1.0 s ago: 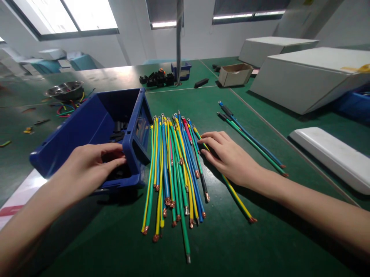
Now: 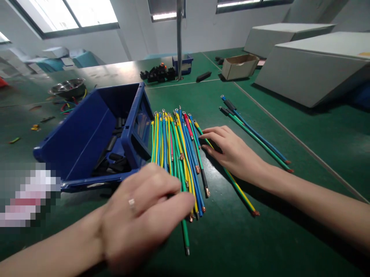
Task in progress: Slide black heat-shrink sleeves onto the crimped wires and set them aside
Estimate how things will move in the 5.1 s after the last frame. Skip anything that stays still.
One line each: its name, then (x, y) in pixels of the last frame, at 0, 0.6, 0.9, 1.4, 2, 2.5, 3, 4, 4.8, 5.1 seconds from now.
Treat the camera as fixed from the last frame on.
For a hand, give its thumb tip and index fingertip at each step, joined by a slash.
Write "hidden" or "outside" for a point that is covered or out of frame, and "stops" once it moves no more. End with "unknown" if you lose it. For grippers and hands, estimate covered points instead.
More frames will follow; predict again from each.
yellow-green crimped wire: (225, 169) (244, 131) (274, 126) (264, 126) (261, 132) (258, 134) (253, 137) (242, 145) (235, 144) (239, 143)
black heat-shrink sleeve: (172, 196) (198, 153) (194, 148) (193, 145) (196, 150) (196, 151) (197, 153) (201, 155) (200, 145) (201, 145)
left hand: (177, 205)/(199, 198) (195, 149)/(203, 151) (193, 146)/(197, 148) (192, 143)/(193, 145) (198, 148)/(200, 149) (198, 148)/(201, 151) (199, 150)/(203, 154) (204, 156)/(206, 156) (188, 144)/(190, 152) (189, 143)/(190, 154)
right hand: (205, 146)/(200, 140) (221, 126)/(214, 121) (226, 123)/(233, 129) (230, 127)/(246, 141) (222, 135)/(238, 147) (222, 135)/(238, 149) (220, 137)/(235, 150) (209, 153)/(212, 154) (210, 148)/(207, 142) (211, 149)/(208, 143)

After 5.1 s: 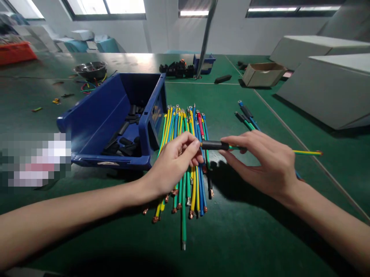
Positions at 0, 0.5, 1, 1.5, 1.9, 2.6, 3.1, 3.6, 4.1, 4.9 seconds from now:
yellow-green crimped wire: (257, 149) (247, 152) (254, 149) (255, 156) (254, 155) (251, 155) (255, 155) (256, 154) (260, 156) (251, 152)
left hand: (203, 141)/(201, 152) (203, 141)/(200, 154) (204, 142)/(199, 154) (203, 139)/(202, 157) (203, 139)/(201, 158) (202, 138)/(201, 155) (201, 139)/(199, 159) (200, 138)/(198, 156) (201, 136)/(193, 155) (199, 139)/(195, 151)

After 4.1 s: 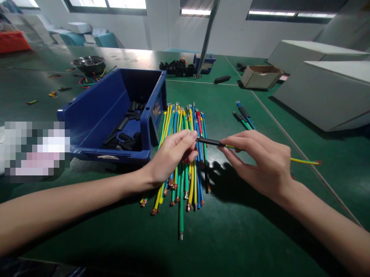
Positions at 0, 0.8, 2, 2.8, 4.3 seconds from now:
yellow-green crimped wire: (256, 152) (247, 148) stops
right hand: (225, 148)/(220, 146) (221, 147)/(214, 140) (221, 149)/(213, 140) stops

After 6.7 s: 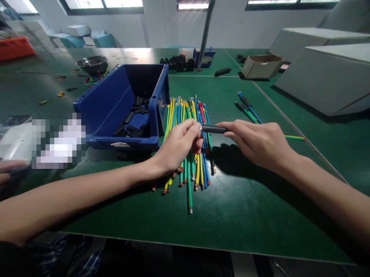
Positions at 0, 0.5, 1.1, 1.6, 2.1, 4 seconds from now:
yellow-green crimped wire: (250, 133) (251, 128) (249, 117) (251, 111) (248, 130) (256, 131)
black heat-shrink sleeve: (214, 129) (211, 127) (208, 123) (212, 111) (235, 95) (237, 103)
left hand: (204, 124)/(199, 137) (199, 121)/(197, 134) (197, 120)/(193, 133) (194, 117)/(198, 130) (209, 151)/(213, 135) unknown
right hand: (225, 135)/(219, 127) (227, 130)/(220, 116) (235, 122)/(240, 119) (243, 112)/(247, 113) (240, 119)/(232, 112) unknown

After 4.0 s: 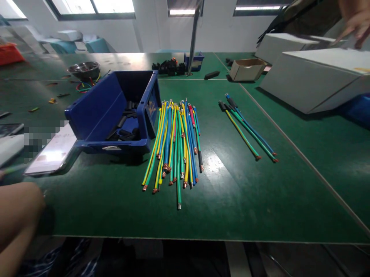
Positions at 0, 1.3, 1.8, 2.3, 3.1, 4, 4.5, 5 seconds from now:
short green wire with blue tip: (197, 124) (198, 121) (205, 120) (209, 121) (214, 126) (224, 141) (218, 135) (213, 139)
black heat-shrink sleeve: hidden hidden hidden hidden (195, 157) (188, 140) (183, 136) (185, 139)

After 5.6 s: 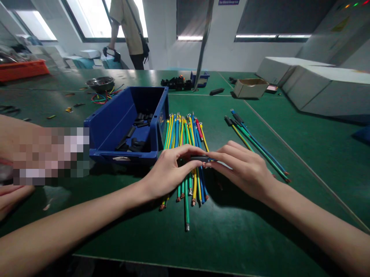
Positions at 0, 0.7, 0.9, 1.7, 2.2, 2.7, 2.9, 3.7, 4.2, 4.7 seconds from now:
short green wire with blue tip: (220, 162) (217, 156) (214, 156) (213, 158) (216, 156) (215, 161) (213, 159) (211, 161) (213, 165) (216, 155)
left hand: (205, 162)/(207, 156) (200, 155)/(197, 169) (200, 155)/(197, 172) (196, 155)/(193, 174) (197, 151)/(195, 169) (199, 160)/(195, 167) (197, 158)/(194, 166) (197, 156)/(193, 164) stops

